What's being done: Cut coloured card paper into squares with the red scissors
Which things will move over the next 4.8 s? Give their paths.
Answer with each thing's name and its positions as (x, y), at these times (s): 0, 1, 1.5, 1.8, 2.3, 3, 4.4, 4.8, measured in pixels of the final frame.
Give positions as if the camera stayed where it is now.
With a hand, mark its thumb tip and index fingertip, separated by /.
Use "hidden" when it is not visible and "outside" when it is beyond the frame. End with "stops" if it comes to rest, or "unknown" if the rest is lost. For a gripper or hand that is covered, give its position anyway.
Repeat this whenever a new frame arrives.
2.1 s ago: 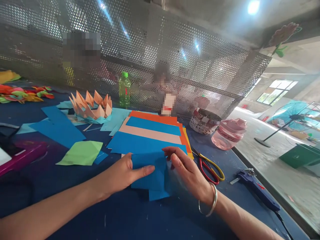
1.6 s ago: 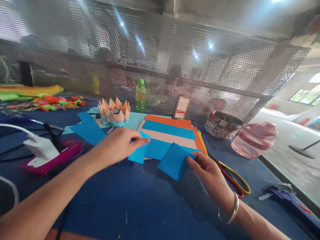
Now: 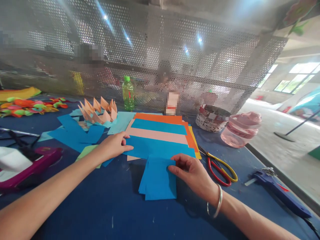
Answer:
long blue card strip: (159, 148) (172, 147) (186, 150) (201, 154) (208, 156) (212, 156) (206, 156) (199, 157)
blue card square: (161, 178) (165, 184) (166, 167) (165, 170) (170, 150) (172, 150) (169, 155) (165, 164)
blue card square: (145, 180) (153, 187) (153, 187) (153, 187) (153, 187) (153, 183) (101, 156) (101, 156)
left hand: (133, 146)/(130, 141) (147, 144)/(144, 145) (154, 146)/(146, 149) (158, 155)/(153, 156) (159, 162)/(161, 154) (157, 164)/(160, 162) (111, 142)/(105, 139) (165, 173)/(168, 149)
right hand: (169, 167)/(169, 164) (171, 171)/(165, 156) (177, 157)/(175, 155) (176, 160)/(175, 162) (182, 146)/(182, 147) (184, 145)/(185, 147) (180, 149)/(181, 151) (175, 157)/(174, 158)

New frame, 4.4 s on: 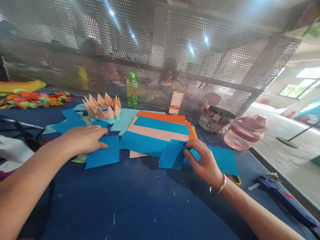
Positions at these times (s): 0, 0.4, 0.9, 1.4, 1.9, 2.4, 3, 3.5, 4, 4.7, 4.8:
long blue card strip: (211, 157) (204, 158) (198, 159) (199, 159) (199, 158) (198, 159) (207, 163) (209, 166) (186, 147) (169, 148) (169, 149)
blue card square: (173, 155) (168, 163) (164, 176) (165, 176) (164, 177) (164, 176) (166, 172) (166, 170) (156, 156) (152, 152) (152, 154)
left hand: (114, 138)/(108, 134) (168, 173)/(172, 148) (167, 160)/(175, 158) (170, 163)/(178, 160) (169, 165)/(177, 159) (168, 164)/(175, 155) (175, 184)/(177, 178) (176, 176)/(179, 173) (163, 149)/(167, 149) (157, 145)/(160, 142) (157, 146)/(161, 143)
right hand: (184, 150)/(185, 151) (178, 157)/(178, 158) (172, 163)/(175, 164) (174, 161)/(178, 163) (174, 160)/(178, 162) (173, 161)/(177, 153) (176, 155)/(178, 158) (176, 155)/(178, 157) (186, 161)/(186, 158) (171, 169)/(169, 159) (167, 174)/(165, 162)

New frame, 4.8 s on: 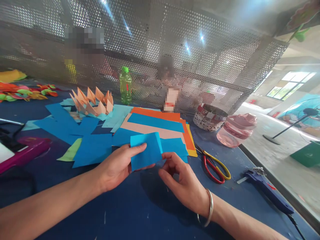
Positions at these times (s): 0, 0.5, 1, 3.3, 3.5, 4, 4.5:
long blue card strip: (163, 146) (164, 149) (166, 145) (180, 146) (178, 147) (176, 154) (174, 151)
blue card square: (146, 151) (147, 155) (144, 151) (143, 150) (143, 150) (148, 156) (152, 153)
left hand: (151, 143)/(156, 140) (153, 150)/(156, 151) (151, 143)/(160, 146) (149, 141)/(152, 140) (150, 142)/(152, 142) (155, 148)/(149, 156) (151, 143)/(145, 157)
right hand: (161, 171)/(159, 159) (148, 201)/(138, 179) (170, 156)/(147, 174) (185, 149)/(183, 134) (177, 152)/(175, 137) (163, 159)/(165, 158) (166, 156)/(166, 154)

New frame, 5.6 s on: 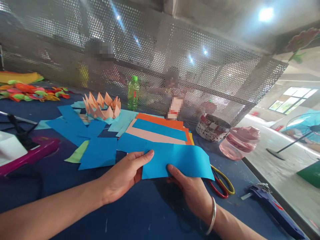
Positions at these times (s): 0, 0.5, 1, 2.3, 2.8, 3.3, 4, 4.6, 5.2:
red and yellow handled scissors: (222, 182) (222, 182) (222, 182) (222, 182) (217, 172) (213, 175) (185, 174) (152, 172) (153, 172)
long blue card strip: (179, 161) (180, 161) (182, 162) (161, 144) (160, 141) (160, 137) (151, 120) (157, 126) (159, 127)
blue card square: (157, 161) (156, 161) (156, 164) hidden hidden (134, 144) (121, 132) (130, 139) (130, 141)
left hand: (159, 150)/(152, 163) (157, 151)/(154, 163) (161, 156)/(156, 166) unknown
right hand: (170, 165)/(169, 168) (170, 165)/(169, 166) (169, 167)/(170, 174) (208, 139)/(206, 142) (220, 180)/(214, 171) (204, 178)/(200, 172) unknown

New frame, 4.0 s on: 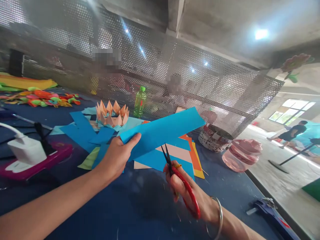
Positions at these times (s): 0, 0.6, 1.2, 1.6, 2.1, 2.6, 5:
red and yellow handled scissors: (200, 185) (175, 182) (175, 182) (175, 182) (175, 183) (175, 182) (176, 187)
long blue card strip: (162, 131) (168, 137) (170, 137) (170, 138) (170, 138) (170, 139) (169, 148)
blue card square: (135, 141) (142, 148) (143, 150) (143, 151) (143, 151) (143, 151) (148, 157)
left hand: (146, 132)/(146, 132) (149, 137)/(148, 134) (152, 140)/(152, 136) (151, 140)/(152, 136) (153, 140)/(153, 137) (154, 141)/(154, 136) (156, 147)/(157, 149)

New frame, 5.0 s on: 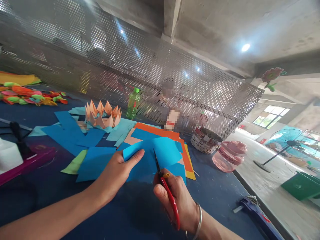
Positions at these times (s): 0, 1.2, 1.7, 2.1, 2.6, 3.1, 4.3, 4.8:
long blue card strip: (161, 151) (159, 154) (159, 154) (159, 156) (162, 158) stops
blue card square: (140, 160) (141, 162) (142, 162) (142, 164) (144, 166) (144, 167) stops
left hand: (148, 150)/(149, 151) (149, 152)/(149, 160) (150, 153)/(150, 158) (149, 153)/(153, 150) (151, 154)/(156, 152) (152, 153)/(154, 153) (152, 157)/(155, 153) (153, 156)/(158, 158)
right hand: (154, 186)/(158, 191) (153, 180)/(162, 196) (154, 185)/(159, 196) (154, 184)/(160, 191) (157, 178)/(163, 194) (155, 178)/(165, 194) (155, 176)/(167, 193) unknown

